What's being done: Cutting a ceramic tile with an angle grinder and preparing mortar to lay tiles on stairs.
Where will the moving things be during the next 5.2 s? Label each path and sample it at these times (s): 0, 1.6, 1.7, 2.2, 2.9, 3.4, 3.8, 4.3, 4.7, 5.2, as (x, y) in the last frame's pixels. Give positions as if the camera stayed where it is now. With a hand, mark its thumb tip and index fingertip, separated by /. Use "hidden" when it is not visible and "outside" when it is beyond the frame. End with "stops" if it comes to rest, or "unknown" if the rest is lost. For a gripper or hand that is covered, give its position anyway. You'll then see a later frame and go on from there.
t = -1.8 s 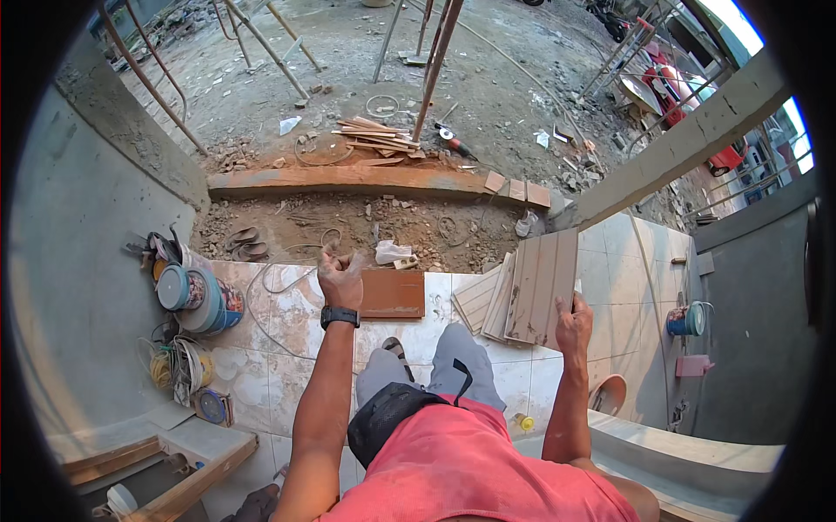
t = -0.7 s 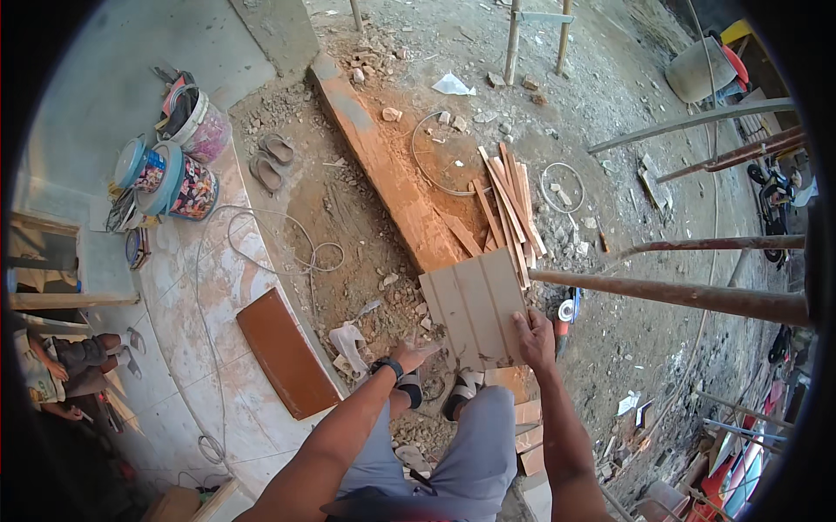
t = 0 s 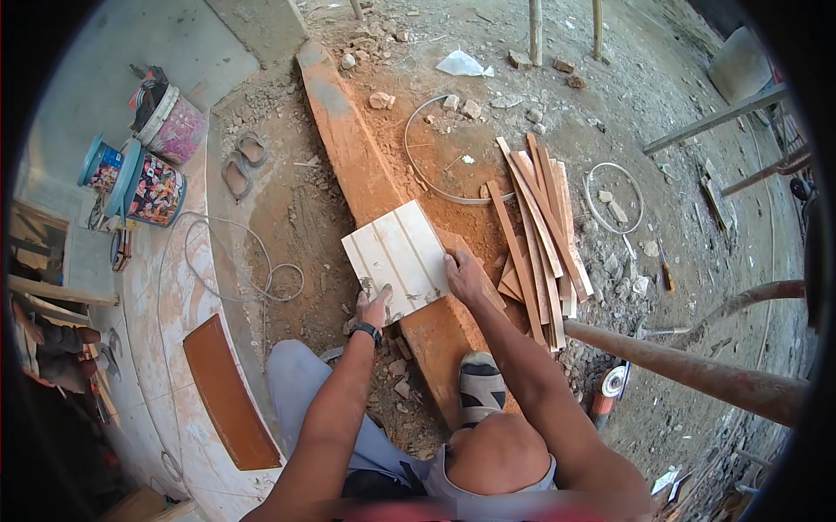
cream striped ceramic tile: (397, 261) (401, 257) (398, 259) (383, 255) (383, 255) (383, 255) (383, 255) (383, 255) (382, 273) (374, 277)
red angle grinder with blue guide plate: (609, 389) (564, 443) (556, 442) (461, 294) (435, 289) (440, 293) (461, 255) (448, 276) (398, 212) (388, 194)
left hand: (388, 288)/(367, 287) (356, 264)/(347, 263) (356, 265)/(349, 263) (390, 279)/(404, 273) (363, 249)/(373, 249) (378, 266)/(388, 254) (395, 207)/(412, 206) (340, 213)/(385, 221) (347, 259)/(319, 251) (362, 295)/(323, 274)
right hand: (449, 256)/(449, 252) (552, 479)/(555, 476) (544, 480)/(549, 476) (468, 377)/(478, 358) (443, 331)/(441, 319) (442, 320)/(452, 315) (460, 275)/(471, 283) (438, 335)/(449, 301) (400, 259)/(421, 244) (387, 237)/(406, 228)

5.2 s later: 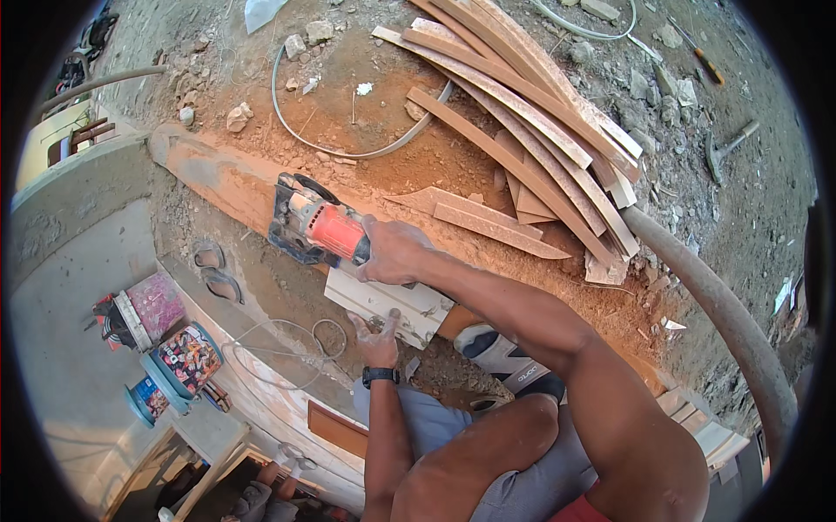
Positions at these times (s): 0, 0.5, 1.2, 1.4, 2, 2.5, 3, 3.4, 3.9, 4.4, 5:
left hand: (396, 312)/(351, 313) (395, 317)/(351, 316) (388, 322)/(345, 319) (388, 322)/(346, 320) (391, 322)/(351, 320) (393, 321)/(349, 318) (392, 320)/(350, 319) (392, 319)/(352, 319) (384, 324)/(344, 318) stops

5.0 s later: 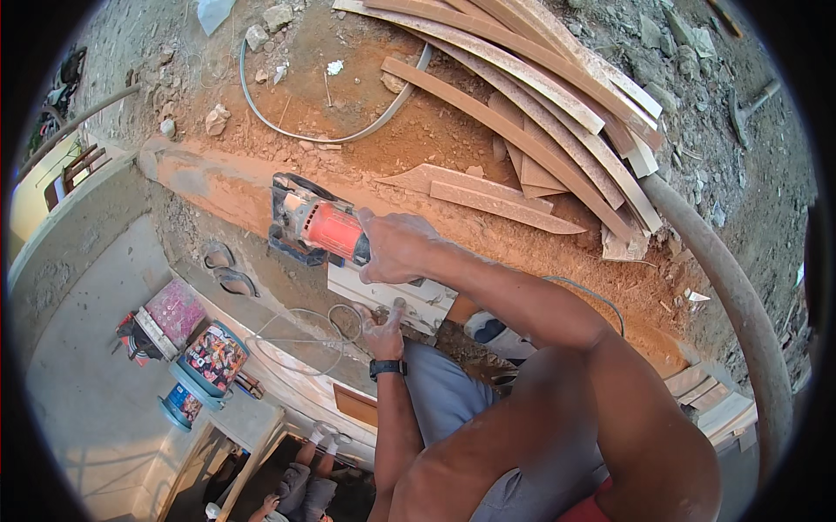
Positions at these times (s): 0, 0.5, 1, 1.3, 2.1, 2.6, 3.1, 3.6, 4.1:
cream striped ceramic tile: (392, 294) (390, 294) (391, 292) (390, 293) (392, 264) (365, 330) (349, 387) stops
red angle grinder with blue guide plate: (321, 224) (321, 225) (326, 224) (324, 227) (427, 178) (399, 234) (363, 287) (339, 290) (375, 204)
left hand: (396, 306)/(357, 303) (396, 306)/(356, 304) (392, 307)/(352, 302) (395, 306)/(356, 303) (426, 297)/(427, 289) (420, 298)/(392, 300) (436, 311)/(452, 278) (467, 336)/(442, 300) (502, 266)/(456, 273)
right hand: (373, 273)/(378, 225) (371, 274)/(376, 227) (371, 275)/(377, 226) (377, 277)/(382, 228) (465, 263)/(469, 199) (446, 300)/(437, 255) (417, 340)/(403, 293) (395, 340)/(387, 302) (413, 258)/(421, 230)

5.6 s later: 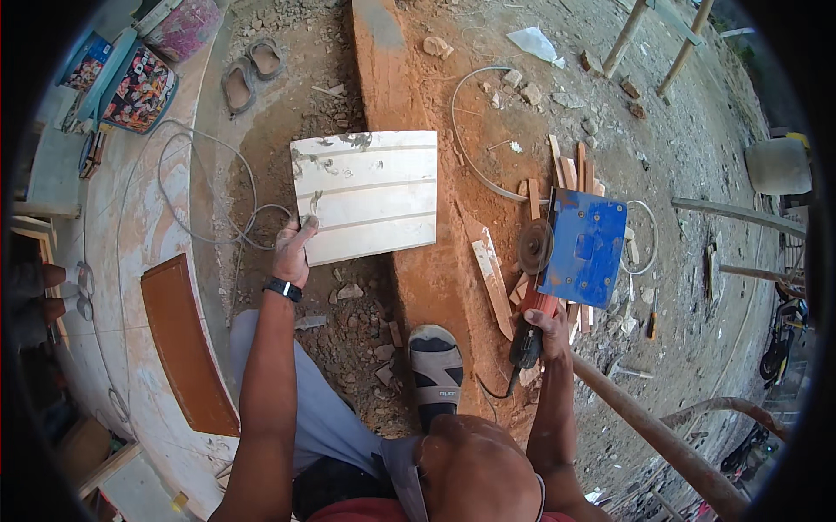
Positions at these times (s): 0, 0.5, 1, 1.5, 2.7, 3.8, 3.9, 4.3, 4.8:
cream striped ceramic tile: (366, 196) (419, 236) (429, 231) hidden (427, 232) stops
red angle grinder with blue guide plate: (556, 271) (541, 314) (531, 319) (524, 318) stops
left hand: (316, 221)/(319, 209) (394, 196)/(394, 185) (409, 243)/(368, 193) unknown
right hand: (527, 315)/(530, 296) (513, 355)/(519, 331) (504, 363)/(510, 338) (498, 362)/(506, 335) stops

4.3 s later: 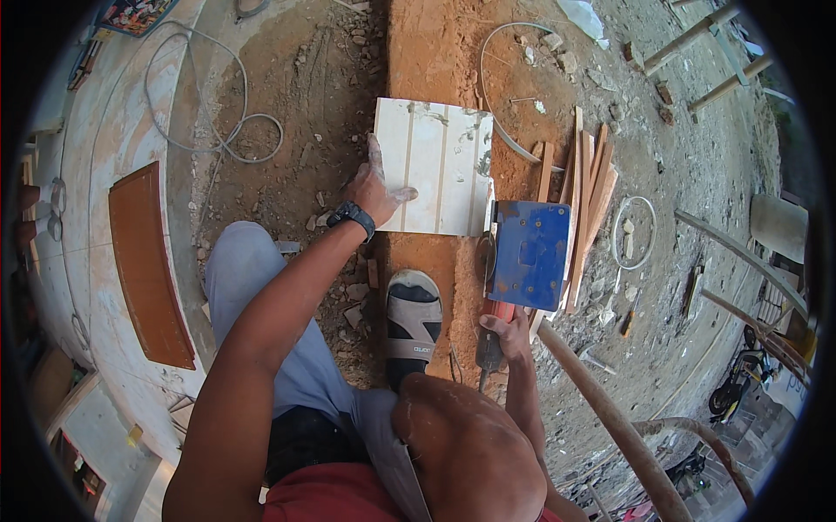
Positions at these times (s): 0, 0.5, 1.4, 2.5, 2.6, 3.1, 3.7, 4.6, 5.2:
red angle grinder with blue guide plate: (516, 279) (516, 278) (517, 274) (520, 269) (519, 268) (521, 267) stops
right hand: (482, 321)/(493, 293) (482, 319)/(494, 293) (483, 315)/(494, 290) (485, 310)/(499, 283) stops

